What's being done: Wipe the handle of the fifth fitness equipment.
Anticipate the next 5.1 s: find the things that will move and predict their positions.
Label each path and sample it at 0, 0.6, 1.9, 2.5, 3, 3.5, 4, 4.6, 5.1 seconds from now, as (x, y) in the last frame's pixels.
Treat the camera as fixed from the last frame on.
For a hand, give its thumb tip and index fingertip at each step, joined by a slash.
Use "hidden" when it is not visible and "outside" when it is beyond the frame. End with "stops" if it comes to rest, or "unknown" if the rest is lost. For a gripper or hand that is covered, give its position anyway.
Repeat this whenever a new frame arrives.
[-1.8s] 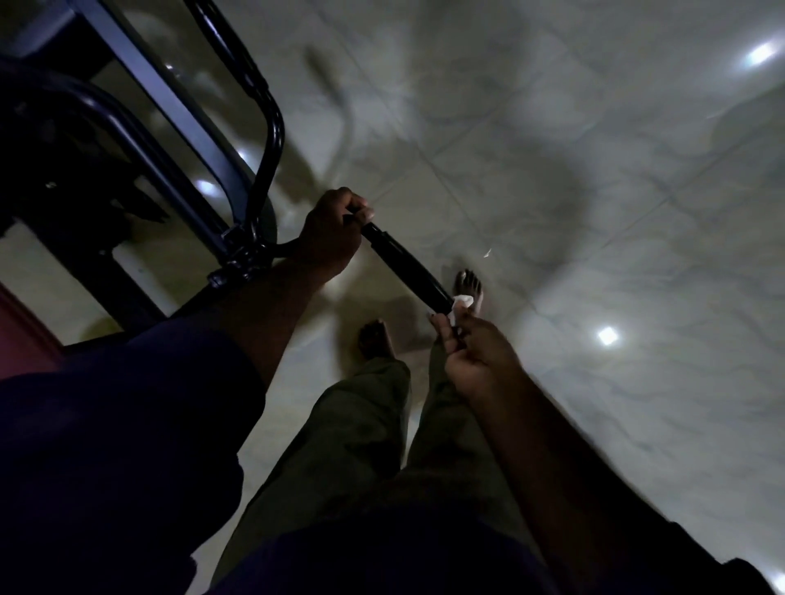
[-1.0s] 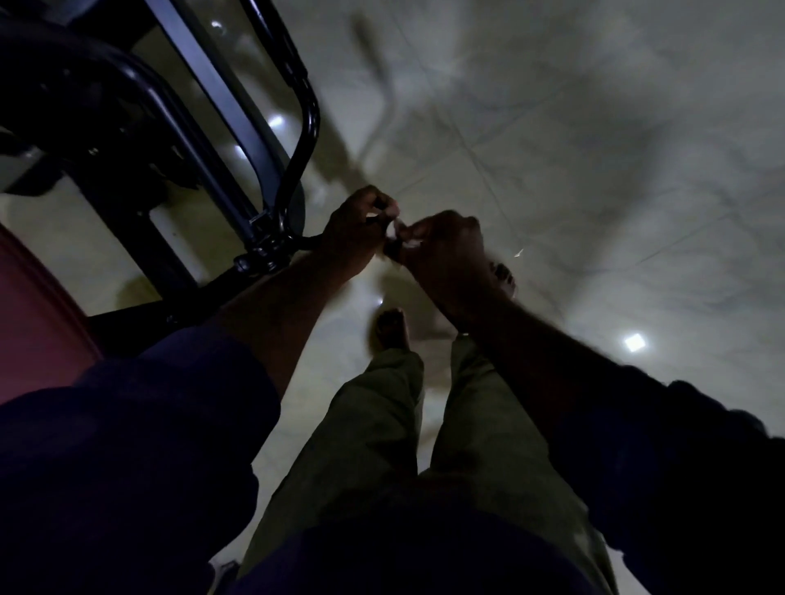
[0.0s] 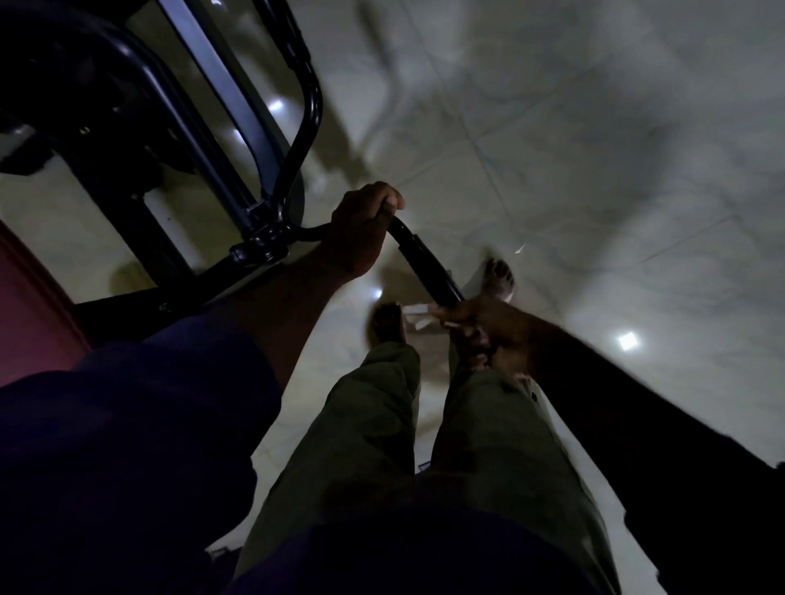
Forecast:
white wipe: (420, 314) hidden (271, 217) (289, 170) (306, 129) (275, 75) (287, 43) (304, 59) (315, 86)
left hand: (388, 202)/(397, 211) (314, 216)/(317, 220) (321, 221)/(295, 244) (325, 219)/(298, 242) (334, 216)/(306, 238) (303, 120)/(282, 148) (246, 133)/(269, 143) (254, 150)/(261, 154) (257, 149)/(259, 154)
right hand: (435, 318)/(439, 327) (347, 232)/(375, 225) (264, 208)/(274, 201) (293, 191)/(276, 194) (303, 88)/(303, 96) (268, 16)/(267, 39) (280, 27)/(267, 36) (299, 44)/(287, 25) (299, 57)/(304, 52)

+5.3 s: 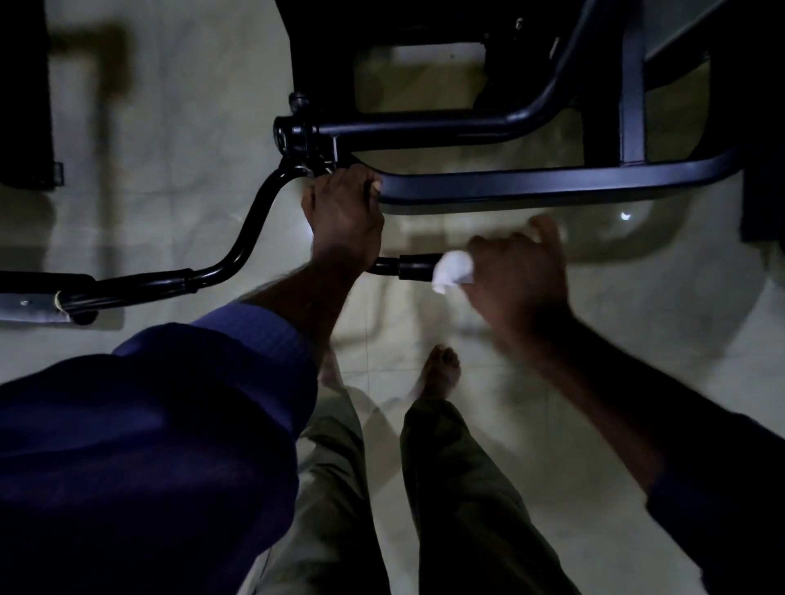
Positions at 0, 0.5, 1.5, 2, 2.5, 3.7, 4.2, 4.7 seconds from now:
white wipe: (451, 270) (476, 261) (505, 256) (451, 248) (416, 270) (368, 259) (480, 256) outside
left hand: (367, 183)/(370, 182) (369, 189)/(377, 185) (370, 191)/(374, 181) (367, 196)/(371, 183) (353, 190)/(343, 173) (308, 290)/(334, 269) (437, 247)/(386, 239) outside
right hand: (478, 268)/(489, 273) (427, 247)/(471, 283) (498, 247)/(489, 262) (443, 251)/(447, 259) (411, 279)/(403, 260) (361, 291)/(377, 274) (470, 271)/(480, 273) outside

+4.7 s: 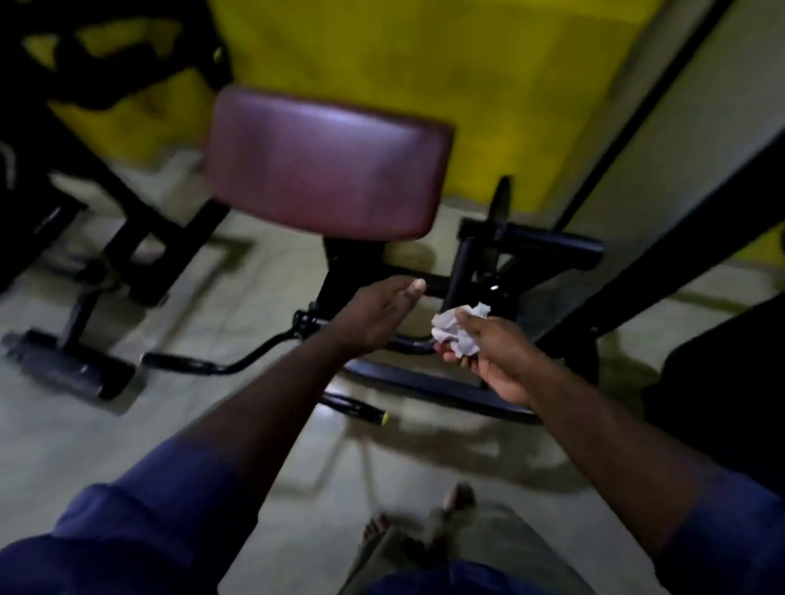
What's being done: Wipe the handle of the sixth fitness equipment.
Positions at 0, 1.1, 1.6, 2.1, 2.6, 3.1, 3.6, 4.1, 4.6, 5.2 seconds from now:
white wipe: (456, 330) hidden hidden hidden outside outside outside outside outside outside

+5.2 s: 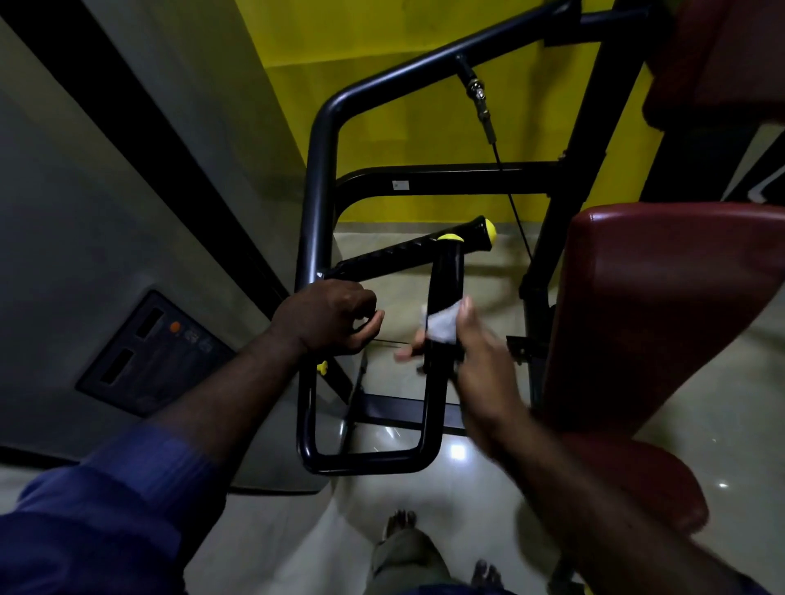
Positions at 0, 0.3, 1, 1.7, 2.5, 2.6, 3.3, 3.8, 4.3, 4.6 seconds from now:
white wipe: (444, 323) (443, 302) (435, 308) (438, 283) (417, 276) (430, 245) (424, 392) (434, 411) (344, 439) (291, 456)
left hand: (382, 309)/(362, 319) (384, 312)/(362, 321) (380, 310)/(361, 322) (381, 309)/(363, 320) (378, 308)/(360, 319) (379, 307)/(360, 320) (380, 307)/(361, 318) (375, 316)/(359, 323) (365, 307)/(357, 313) (356, 295)/(339, 309)
right hand: (466, 304)/(417, 342) (469, 271)/(415, 304) (424, 334)/(446, 269) (424, 332)/(420, 319) (406, 232)/(425, 266) (428, 203)/(420, 245) (417, 337)/(410, 357) (417, 411)/(458, 375) (349, 474)/(368, 432) (295, 474)/(321, 410)

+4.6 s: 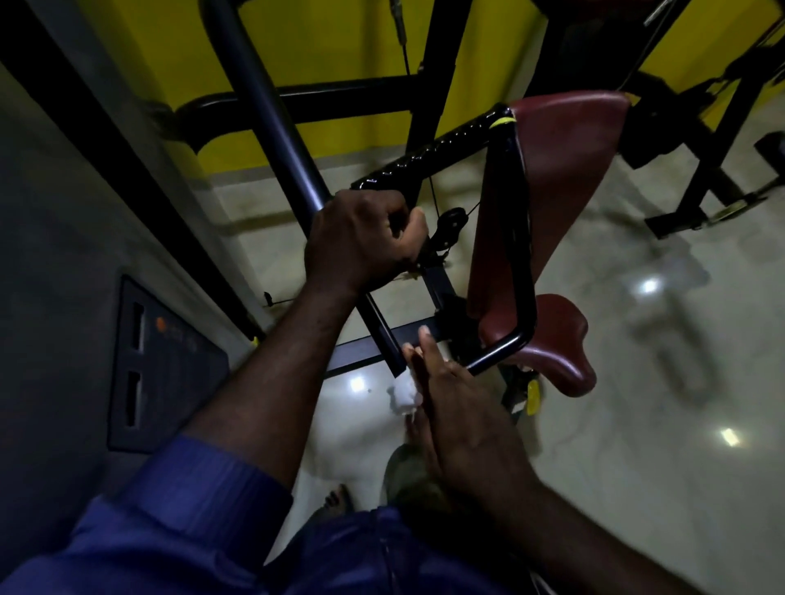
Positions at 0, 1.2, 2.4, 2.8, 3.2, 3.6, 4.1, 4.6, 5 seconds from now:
white wipe: (406, 393) (374, 336) (436, 365) (503, 324) (509, 316) (513, 291) (490, 249) (395, 140) (374, 196)
left hand: (418, 205)/(391, 230) (373, 174)/(380, 202) (431, 228)/(400, 248) (427, 228)/(397, 248) (412, 226)/(389, 249) (406, 228)/(393, 244) (370, 232)/(290, 194) (367, 243)/(301, 158) (376, 242)/(329, 259)
right hand: (409, 409)/(426, 333) (373, 350)/(394, 369) (466, 369)/(469, 359) (531, 305)/(509, 283) (534, 292)/(503, 272) (530, 260)/(502, 246) (513, 210)/(490, 203) (404, 109)/(390, 115) (369, 166)/(350, 161)

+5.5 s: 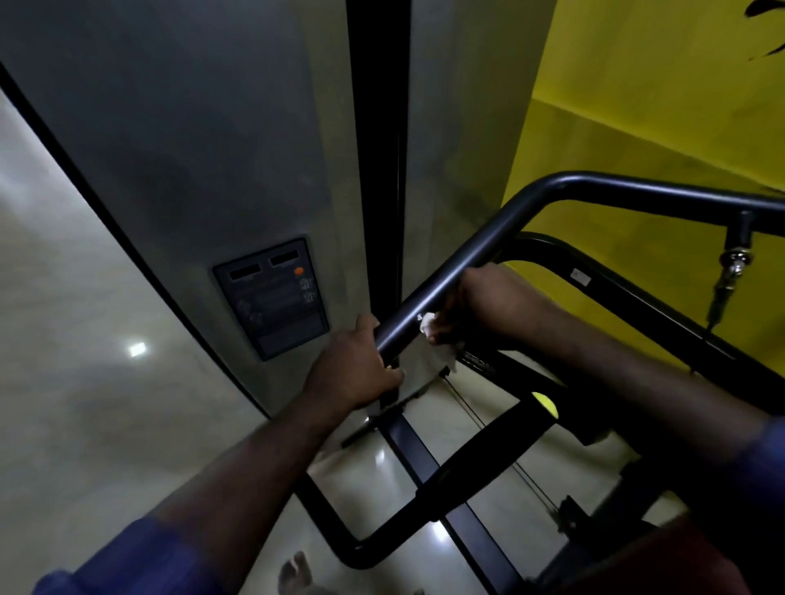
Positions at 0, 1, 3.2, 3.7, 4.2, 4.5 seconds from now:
white wipe: (428, 324) (433, 329) hidden (429, 338) (429, 336) (517, 379)
left hand: (399, 378)/(376, 335) (425, 351)/(405, 325) (419, 351)/(405, 323) (418, 346)/(402, 320) (428, 339)/(401, 321) (422, 345)/(404, 319)

